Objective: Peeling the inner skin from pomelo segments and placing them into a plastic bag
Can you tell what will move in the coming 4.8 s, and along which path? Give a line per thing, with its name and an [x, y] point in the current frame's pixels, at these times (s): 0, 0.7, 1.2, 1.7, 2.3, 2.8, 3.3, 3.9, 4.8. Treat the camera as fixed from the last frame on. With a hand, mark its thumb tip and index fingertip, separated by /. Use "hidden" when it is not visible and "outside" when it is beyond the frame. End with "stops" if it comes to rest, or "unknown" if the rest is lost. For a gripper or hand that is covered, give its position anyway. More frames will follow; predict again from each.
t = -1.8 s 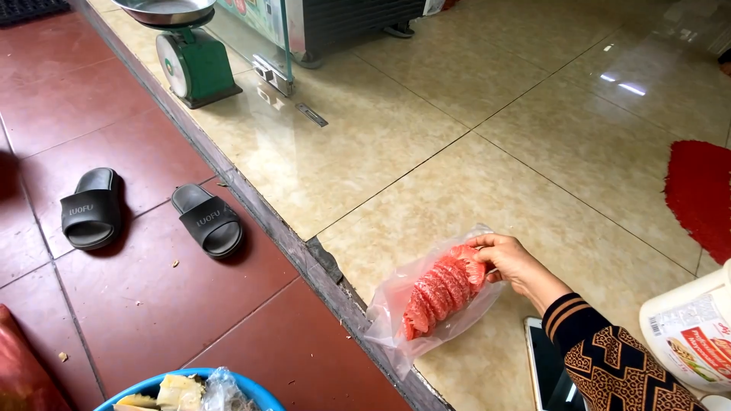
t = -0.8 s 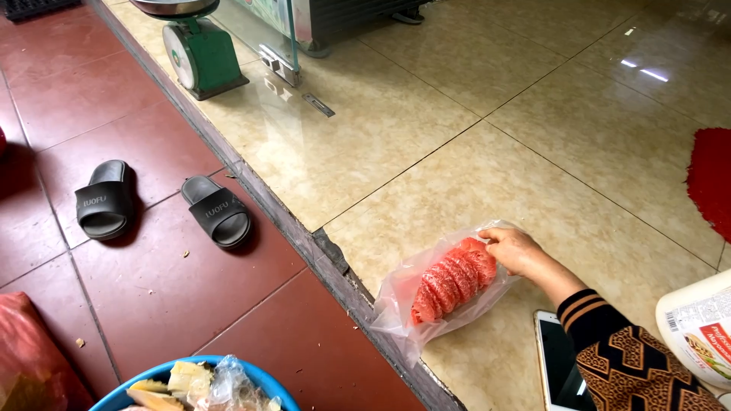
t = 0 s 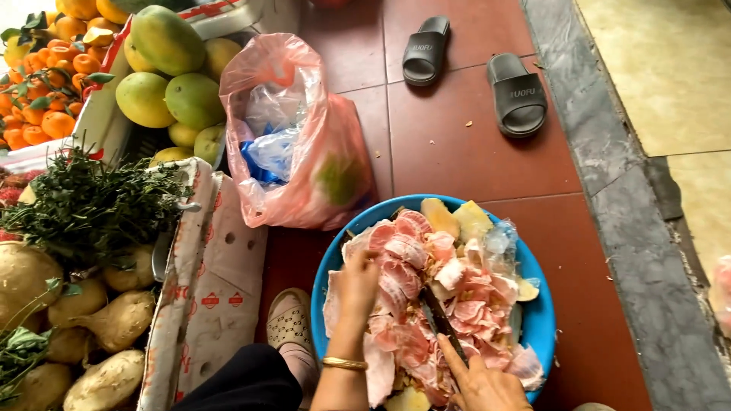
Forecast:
black-bladed knife: [443, 325] [486, 322] [458, 330] [425, 322] [428, 301] [450, 307] [449, 287] [453, 278] [528, 269]
pink pomelo segment: hidden [390, 265] [401, 290] [404, 279] [434, 275] [442, 284] [445, 276] [452, 295] [439, 310]
left hand: [374, 264]/[380, 257] [405, 279]/[402, 274] [390, 266]/[392, 272] [385, 255]/[397, 265] [418, 260]/[429, 271] [425, 258]/[431, 275] [437, 258]/[439, 280] [448, 259]/[445, 289] [443, 279]/[458, 273]
right hand: [455, 399]/[442, 334] [502, 370]/[501, 343] [467, 386]/[463, 313] [436, 364]/[432, 303] [439, 341]/[454, 271] [456, 336]/[473, 266] [461, 322]/[474, 256] [468, 315]/[465, 263] [530, 251]/[512, 241]

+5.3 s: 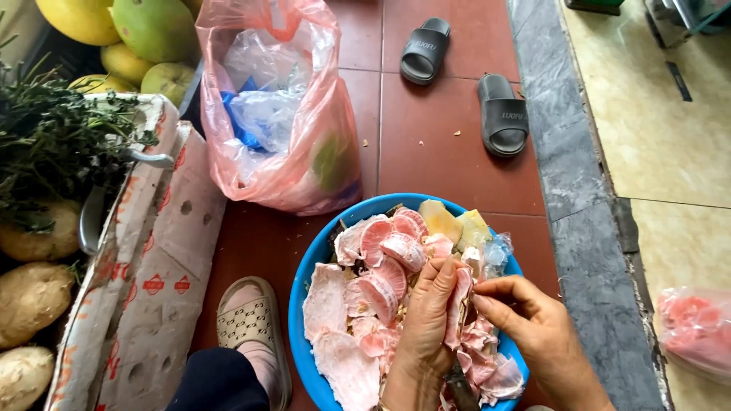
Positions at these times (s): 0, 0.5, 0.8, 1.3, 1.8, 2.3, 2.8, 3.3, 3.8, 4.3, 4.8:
pink pomelo segment: [458, 306] [457, 301] [456, 299] [469, 297] [470, 282] [450, 273] [440, 285] [455, 291] [457, 270] [471, 262] [473, 263]
left hand: [450, 264]/[453, 270] [450, 262]/[454, 269] [448, 262]/[453, 268] [459, 262]/[473, 272] [453, 262]/[472, 260] [433, 263]/[437, 246] [416, 259]/[432, 246] [453, 255]/[462, 263] [451, 260]/[436, 256] [463, 262]/[454, 251] [462, 263]/[455, 254]
right hand: [478, 304]/[475, 289] [473, 292]/[468, 285] [472, 290]/[468, 284] [483, 287]/[480, 285] [486, 288]/[481, 289] [448, 301]/[456, 306] [464, 302]/[469, 296] [508, 253]/[511, 259] [478, 286]/[486, 260] [498, 267]/[494, 263] [503, 268]/[497, 264]

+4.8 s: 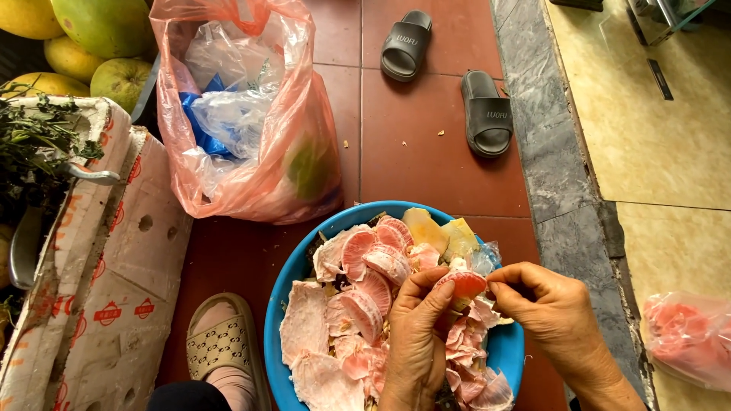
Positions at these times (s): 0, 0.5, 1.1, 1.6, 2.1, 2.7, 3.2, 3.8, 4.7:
pink pomelo segment: [461, 284] [466, 285] [462, 293] [460, 286] [465, 303] [423, 291] [420, 295] [438, 302] [403, 294]
left hand: [451, 285]/[442, 274] [453, 285]/[444, 276] [450, 283]/[451, 278] [444, 282]/[442, 278] [452, 282]/[466, 282] [393, 276]/[411, 260] [391, 267]/[413, 261] [423, 268]/[430, 290] [385, 268]/[405, 267]
right hand: [494, 288]/[487, 284] [493, 289]/[488, 286] [490, 284]/[484, 282] [480, 289]/[475, 284] [482, 292]/[483, 293] [444, 306]/[447, 300] [440, 311]/[439, 304] [477, 266]/[480, 269] [448, 308]/[452, 307]

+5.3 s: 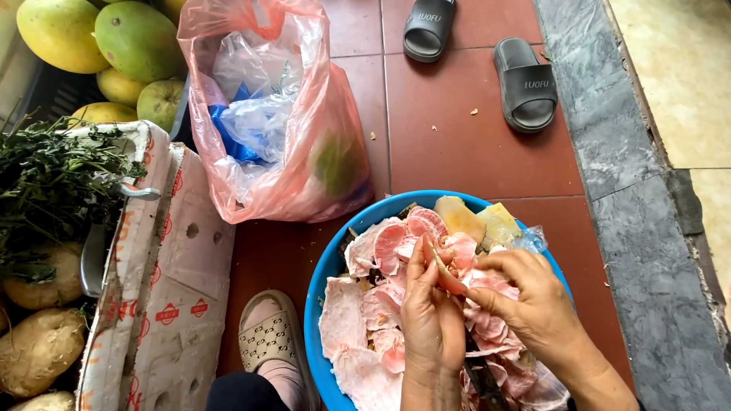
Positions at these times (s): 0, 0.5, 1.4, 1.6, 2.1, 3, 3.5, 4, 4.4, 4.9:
pink pomelo segment: [448, 274] [457, 282] [452, 302] [456, 302] [456, 297] [447, 285] [446, 289] [439, 292] [437, 291] [445, 295]
left hand: [432, 264]/[422, 240] [453, 277]/[445, 250] [453, 270]/[453, 278] [448, 267]/[447, 266] [436, 261]/[440, 257] [421, 261]/[434, 256] [415, 261]/[427, 256] [411, 264]/[424, 259] [411, 263]/[418, 254] [415, 265]/[440, 259]
right hand: [469, 293]/[473, 274] [468, 266]/[466, 264] [474, 285]/[470, 282] [470, 284]/[466, 277] [468, 289]/[469, 289] [463, 299]/[463, 294] [462, 296]/[462, 298] [467, 310]/[470, 309] [475, 294]/[482, 292] [446, 298]/[446, 282]

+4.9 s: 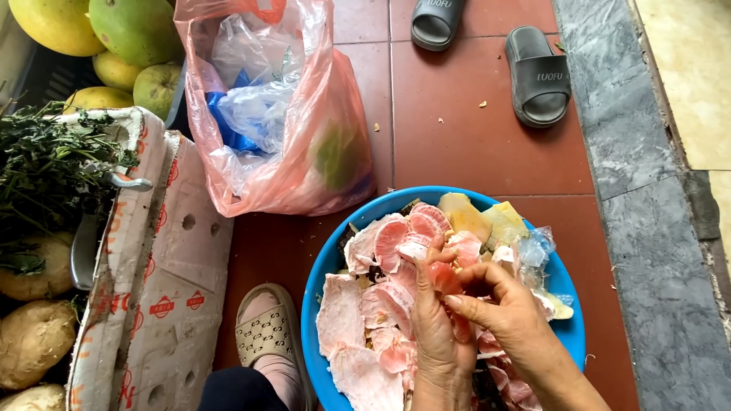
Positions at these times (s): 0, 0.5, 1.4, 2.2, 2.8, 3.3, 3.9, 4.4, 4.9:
black-bladed knife: [487, 388] [487, 388] [537, 351] [489, 361] [488, 360] [489, 361] [487, 341] [495, 339] [631, 305]
pink pomelo segment: [450, 295] [440, 294] [434, 290] [438, 289] [439, 291] [441, 291] [470, 294] [479, 294] [492, 308]
left hand: [420, 263]/[447, 258] [413, 257]/[430, 250] [395, 257]/[432, 268] [401, 265]/[443, 285] [404, 271]/[441, 286] [405, 273]/[449, 294] [425, 306]/[467, 288] [449, 376]/[474, 353] [467, 263]/[500, 267]
right hand: [451, 298]/[452, 281] [497, 348]/[502, 312] [569, 376]/[530, 337] [510, 401]/[505, 341] [512, 402]/[503, 342] [513, 401]/[502, 343] [500, 385]/[506, 323] [519, 384]/[507, 321] [639, 339]/[614, 291]

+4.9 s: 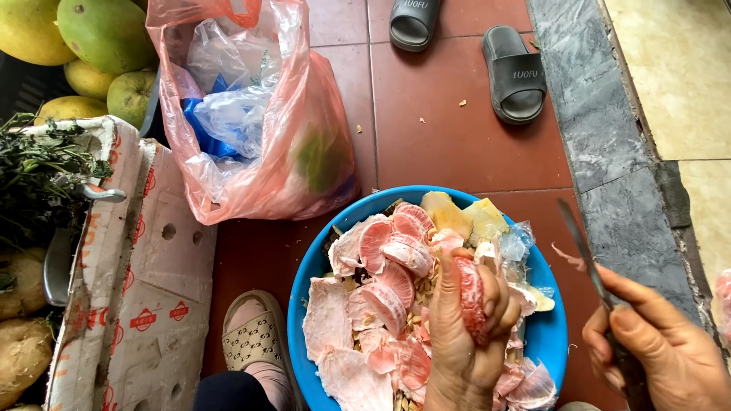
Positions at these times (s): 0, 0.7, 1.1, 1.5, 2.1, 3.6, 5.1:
black-bladed knife: [601, 288] [497, 338] [500, 315] [575, 381] [498, 321] [482, 364] hidden
pink pomelo segment: [471, 297] [471, 283] [489, 301] [488, 310] [488, 320] [442, 299] outside
left hand: [446, 255]/[477, 257] [447, 258]/[477, 258] [474, 272]/[487, 266] [468, 268]/[503, 268] [469, 274]/[494, 275] [417, 266]/[436, 262] [459, 254]/[463, 247]
right hand: [610, 319]/[587, 275] [514, 384]/[522, 298] [517, 364]/[505, 290] [588, 374]/[559, 300] [520, 379]/[519, 299] [506, 353]/[506, 338] outside

